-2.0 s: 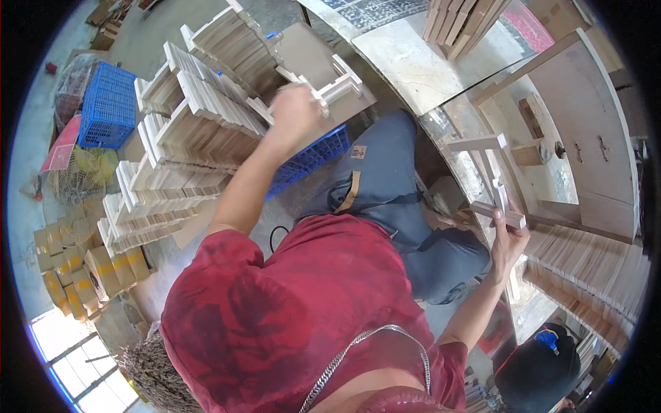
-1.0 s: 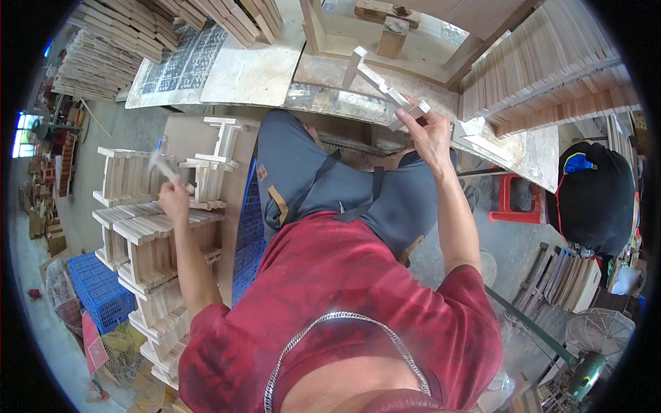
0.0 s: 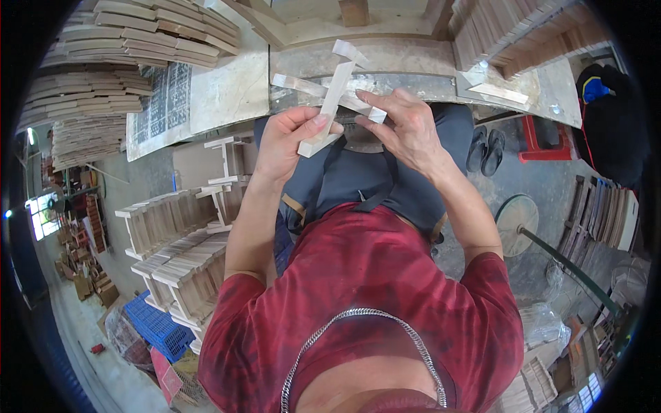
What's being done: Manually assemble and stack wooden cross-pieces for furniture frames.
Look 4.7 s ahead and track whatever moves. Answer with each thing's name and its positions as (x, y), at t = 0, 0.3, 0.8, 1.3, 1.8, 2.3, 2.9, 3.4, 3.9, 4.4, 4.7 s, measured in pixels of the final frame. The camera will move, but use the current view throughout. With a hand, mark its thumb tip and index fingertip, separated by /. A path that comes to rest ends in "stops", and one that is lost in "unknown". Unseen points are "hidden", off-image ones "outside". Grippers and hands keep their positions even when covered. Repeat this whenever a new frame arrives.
H-shaped wooden piece: (326, 95) (325, 96) (334, 78) (352, 25) outside outside (353, 1) (267, 89) (231, 85) (211, 101) (211, 101)
H-shaped wooden piece: (334, 98) (328, 99) (338, 81) (345, 22) outside outside outside (255, 92) (224, 87) (213, 98) (213, 98)
left hand: (321, 117)/(332, 117) (321, 116)/(330, 115) (330, 91)/(338, 94) (343, 51)/(331, 50) (340, 4)/(329, 3) (341, 5)/(330, 7) (334, 4)/(324, 3) (241, 72)/(255, 83) (218, 191)/(210, 192) (220, 203)/(213, 202) (222, 207)/(219, 208)
right hand: (366, 124)/(363, 95) (363, 122)/(359, 94) (365, 106)/(367, 81) (374, 45)/(381, 35) (369, 7)/(391, 12) (371, 8)/(393, 15) (368, 16)/(390, 20) (330, 73)/(288, 60) (254, 90)/(259, 79) (533, 29)/outside unknown

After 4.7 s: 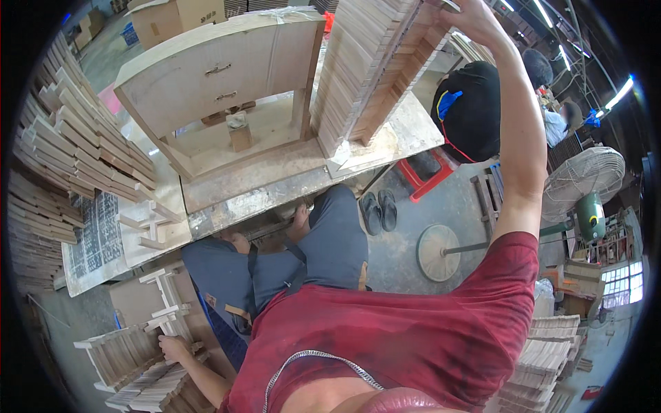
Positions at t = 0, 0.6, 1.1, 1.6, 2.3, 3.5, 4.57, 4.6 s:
H-shaped wooden piece: (168, 339) (145, 366) (244, 245) (253, 222) (242, 219) (242, 151) (234, 125) (233, 123)
H-shaped wooden piece: (432, 5) (297, 100) (238, 236) (247, 222) (239, 219) (248, 151) (247, 124) (247, 124)
left hand: (172, 339)/(169, 340) (158, 359)/(155, 356) (236, 276)/(230, 266) (242, 239)/(247, 239) (232, 232)/(237, 236) (236, 177)/(231, 175) (226, 129)/(223, 138) (227, 132)/(222, 139)
right hand: (446, 13)/outside (343, 129)/(337, 104) (254, 251)/(244, 240) (261, 236)/(251, 224) (247, 225)/(243, 220) (258, 171)/(272, 170) (251, 135)/(271, 135) (251, 136)/(272, 135)

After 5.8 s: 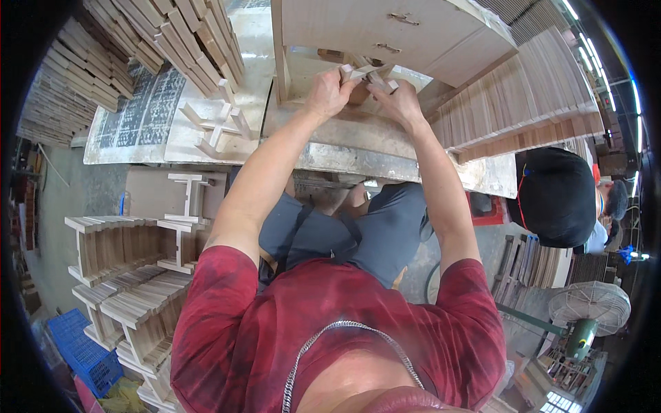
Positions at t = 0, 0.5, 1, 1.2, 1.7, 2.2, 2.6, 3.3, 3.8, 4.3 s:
H-shaped wooden piece: (362, 71) (350, 76) (363, 72) (358, 98) (238, 93) (228, 90) (240, 108) (233, 116) (233, 120) (228, 120)
H-shaped wooden piece: (373, 80) (369, 83) (373, 82) (364, 100) (238, 93) (228, 90) (240, 108) (233, 116) (233, 120) (228, 120)
left hand: (357, 81)/(347, 80) (352, 83)/(344, 83) (355, 83)/(343, 84) (340, 99)/(328, 100) (199, 143)/(190, 137) (218, 146)/(212, 142) (237, 153)/(211, 143) (165, 108)/(194, 103) (179, 102)/(199, 112) (229, 144)/(216, 153)
right hand: (371, 88)/(381, 89) (366, 90)/(379, 90) (363, 94)/(375, 93) (386, 138)/(383, 125) (275, 104)/(266, 87) (239, 78)/(238, 76) (250, 117)/(260, 107) (249, 131)/(252, 107) stops

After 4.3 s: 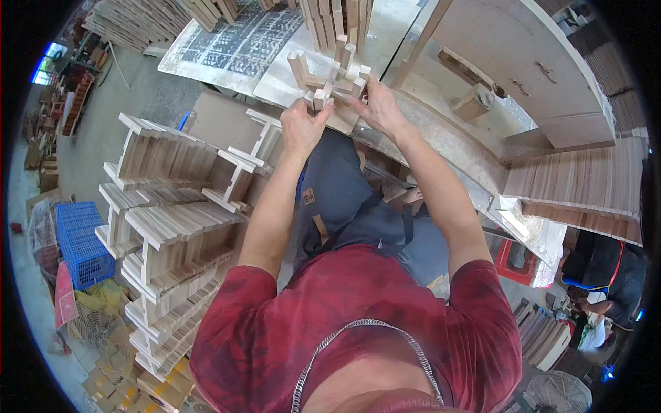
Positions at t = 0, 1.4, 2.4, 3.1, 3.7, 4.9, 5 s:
left hand: (332, 104)/(313, 107) (330, 108)/(329, 82) (331, 99)/(313, 93) (229, 123)/(223, 116) (248, 133)/(243, 123) (248, 127)/(246, 120) (250, 124)/(247, 116)
right hand: (350, 98)/(366, 81) (353, 100)/(363, 81) (354, 96)/(363, 80) (421, 185)/(426, 166) (540, 263)/(544, 258) (535, 260)/(543, 250) (535, 262)/(545, 253)

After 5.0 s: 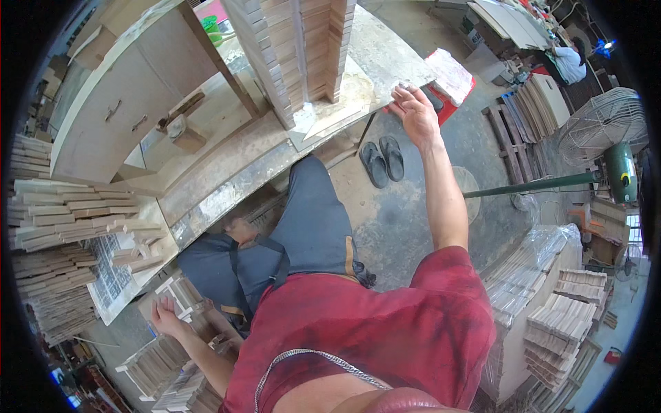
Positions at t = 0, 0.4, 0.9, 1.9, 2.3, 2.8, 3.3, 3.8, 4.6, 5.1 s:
H-shaped wooden piece: hidden hidden hidden hidden (403, 151) (233, 202) (219, 210) (219, 209) (230, 190) (233, 184)
left hand: (158, 302)/(154, 299) (153, 289)/(146, 284) (155, 253)/(145, 243) (168, 244)/(159, 235) (342, 177)/(334, 149) (227, 221)/(237, 208) (216, 229)/(223, 217) (215, 227)/(225, 217) (218, 209)/(235, 199) (223, 210)/(236, 193)
right hand: (405, 104)/(402, 86) (385, 121)/(381, 97) (394, 54)/(408, 44) outside (420, 183)/(449, 138) (339, 147)/(337, 123) (316, 123)/(319, 115) (322, 119)/(318, 110) (325, 112)/(322, 102) (265, 187)/(243, 172)

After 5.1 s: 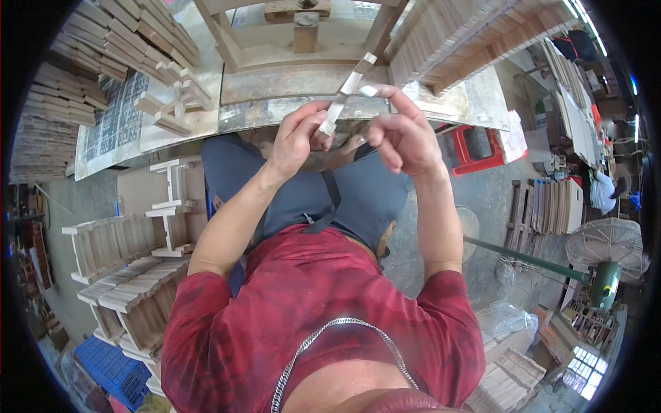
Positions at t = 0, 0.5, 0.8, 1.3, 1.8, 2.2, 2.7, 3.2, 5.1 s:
H-shaped wooden piece: (343, 97) (312, 100) (311, 102) (310, 106) (306, 109) (299, 107) (292, 107) (304, 110) (274, 138)
left hand: (318, 113)/(336, 107) (292, 118)/(310, 108) (290, 119)/(307, 111) (284, 122)/(305, 118) (273, 120)/(295, 117) (289, 131)/(292, 113) (279, 127)/(283, 111) (250, 113)/(275, 120) (266, 148)/(263, 150)
right hand: (385, 116)/(369, 92) (327, 124)/(316, 100) (337, 119)/(324, 100) (335, 121)/(309, 101) (365, 118)/(335, 92) (336, 121)/(312, 107) (349, 112)/(334, 100) (333, 108)/(323, 84) (314, 157)/(307, 132)

